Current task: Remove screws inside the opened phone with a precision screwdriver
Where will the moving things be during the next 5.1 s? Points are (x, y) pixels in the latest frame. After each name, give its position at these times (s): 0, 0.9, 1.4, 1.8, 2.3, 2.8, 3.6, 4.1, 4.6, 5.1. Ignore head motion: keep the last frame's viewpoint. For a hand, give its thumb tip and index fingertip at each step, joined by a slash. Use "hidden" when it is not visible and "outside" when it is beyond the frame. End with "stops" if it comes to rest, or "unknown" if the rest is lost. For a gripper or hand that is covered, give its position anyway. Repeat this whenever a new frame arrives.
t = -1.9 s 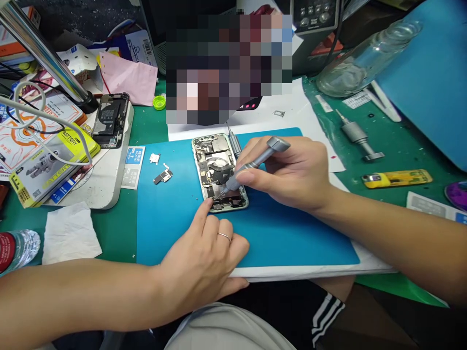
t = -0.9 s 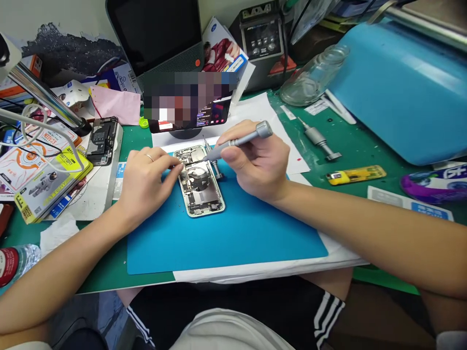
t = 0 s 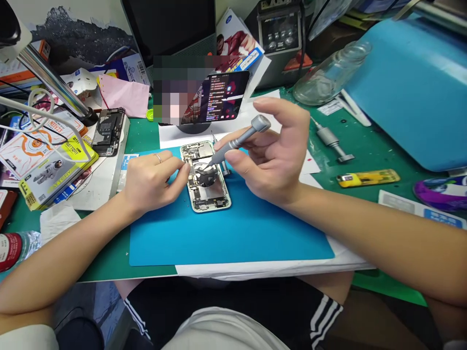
gray precision screwdriver: (235, 144) (203, 187) (227, 150) (226, 145) stops
left hand: (187, 165)/(176, 177) (189, 166)/(180, 178) (192, 181)/(193, 178) (193, 177)/(193, 177) (192, 176)/(193, 176) (192, 176)/(194, 175) (193, 176)/(194, 177) (193, 176)/(194, 174) stops
right hand: (225, 159)/(248, 113) (202, 199)/(201, 178) (219, 160)/(233, 126) (217, 159)/(233, 122) (217, 158)/(232, 123) stops

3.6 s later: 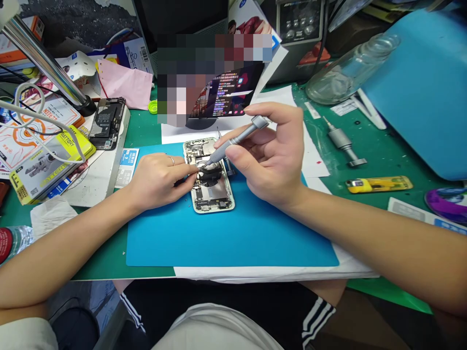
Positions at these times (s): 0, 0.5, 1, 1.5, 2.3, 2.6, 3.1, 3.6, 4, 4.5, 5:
gray precision screwdriver: (234, 142) (235, 142) (234, 142) (236, 143) (223, 188) (222, 193) (221, 194) (218, 199) (216, 201) (215, 199) (220, 187)
left hand: (196, 175)/(196, 175) (195, 175)/(197, 172) (195, 175)/(196, 174) (195, 174)/(196, 171) (193, 177)/(184, 179) (193, 177)/(184, 178) (199, 182)/(185, 180) (205, 197)/(187, 188) (205, 197)/(187, 189) (202, 196)/(185, 189) (202, 196)/(190, 190)
right hand: (227, 156)/(243, 117) (229, 155)/(244, 118) (230, 155)/(241, 119) (229, 156)/(245, 117) (214, 198)/(224, 170) (216, 205)/(218, 175) (215, 206)/(216, 176) (211, 208)/(213, 185) (217, 207)/(214, 188) (214, 207)/(206, 189) (219, 196)/(220, 173)

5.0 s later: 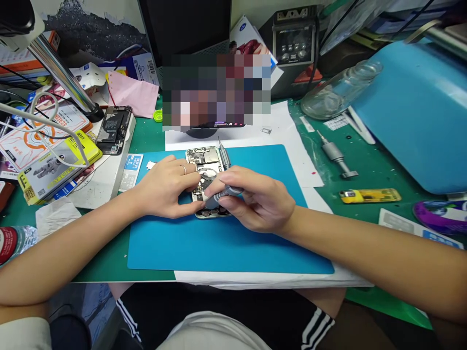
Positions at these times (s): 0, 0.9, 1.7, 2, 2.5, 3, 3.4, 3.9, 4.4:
gray precision screwdriver: (223, 193) (232, 169) (234, 162) (234, 162) (234, 162) (236, 167) (238, 167) (236, 167) (236, 172)
left hand: (204, 202)/(192, 195) (199, 194)/(193, 195) (195, 182)/(194, 184) (195, 182)/(194, 183) (197, 183)/(194, 184) (204, 191)/(201, 186) (204, 189)/(200, 187) (204, 188)/(200, 187) (195, 187)/(196, 189)
right hand: (221, 202)/(223, 180) (230, 176)/(240, 147) (219, 178)/(236, 137) (219, 177)/(235, 137) (217, 179)/(233, 140) (224, 181)/(253, 140) (225, 179)/(255, 140) (222, 180)/(252, 142) (222, 187)/(247, 151)

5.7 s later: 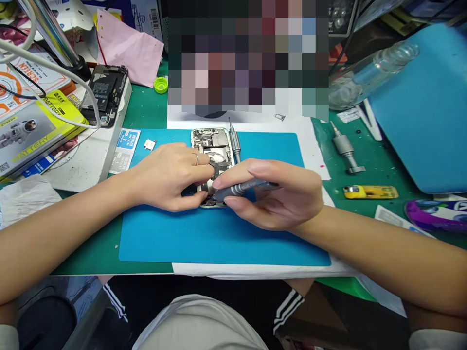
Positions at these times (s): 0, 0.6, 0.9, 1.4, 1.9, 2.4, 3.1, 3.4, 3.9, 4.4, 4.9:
gray precision screwdriver: (242, 188) (261, 165) (262, 165) (262, 165) (265, 164) (264, 164) (250, 179) (248, 179) (258, 168) (268, 155) (266, 165)
left hand: (206, 191)/(198, 189) (216, 197)/(199, 187) (214, 191)/(201, 186) (213, 191)/(199, 186) (212, 188)/(200, 185) (210, 195)/(201, 188) (206, 191)/(201, 185) (207, 191)/(202, 186) (206, 192)/(202, 189) (211, 189)/(202, 188) (206, 189)/(199, 186)
right hand: (226, 200)/(255, 166) (242, 179)/(294, 132) (242, 179)/(298, 136) (242, 179)/(296, 136) (243, 178)/(300, 136) (243, 177)/(294, 137) (231, 189)/(262, 161) (227, 192)/(257, 164) (234, 186)/(286, 144) (245, 172)/(304, 127) (245, 178)/(295, 135)

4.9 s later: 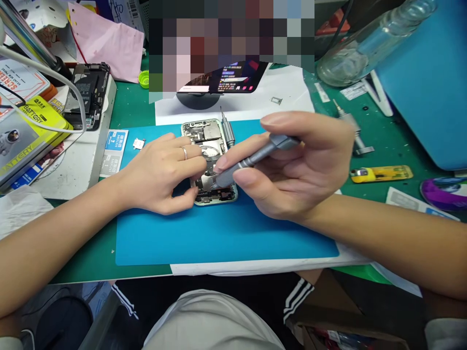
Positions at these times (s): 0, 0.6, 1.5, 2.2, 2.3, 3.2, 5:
gray precision screwdriver: (253, 159) (238, 175) (254, 151) (253, 151) (253, 151) (250, 152) (232, 195)
right hand: (234, 175)/(277, 125) (217, 194)/(246, 166) (237, 170)/(284, 117) (235, 171)/(273, 116) (235, 169)/(274, 117) (236, 167)/(263, 115) (222, 208)/(207, 192)

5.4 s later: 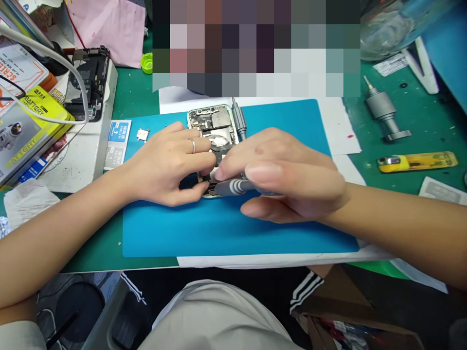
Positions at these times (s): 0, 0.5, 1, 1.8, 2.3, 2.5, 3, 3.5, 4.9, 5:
gray precision screwdriver: (241, 186) (243, 186) (243, 189) (245, 183) (239, 193) (242, 188) (240, 188) (238, 187) (266, 94) (261, 92)
left hand: (207, 183)/(197, 178) (207, 182)/(196, 178) (207, 185)/(196, 177) (207, 183)/(197, 178) (210, 184)/(195, 178) (210, 184)/(194, 178) (209, 179)/(190, 178) (202, 154)/(190, 162) (169, 130)/(168, 157) (142, 113)/(160, 151)
right hand: (245, 205)/(246, 173) (245, 196)/(236, 172) (247, 200)/(214, 192) (254, 189)/(213, 193) (247, 198)/(217, 201) (245, 191)/(202, 192) (244, 199)/(197, 200) (240, 191)/(214, 195) (264, 129)/(248, 133) (261, 125)/(238, 122)

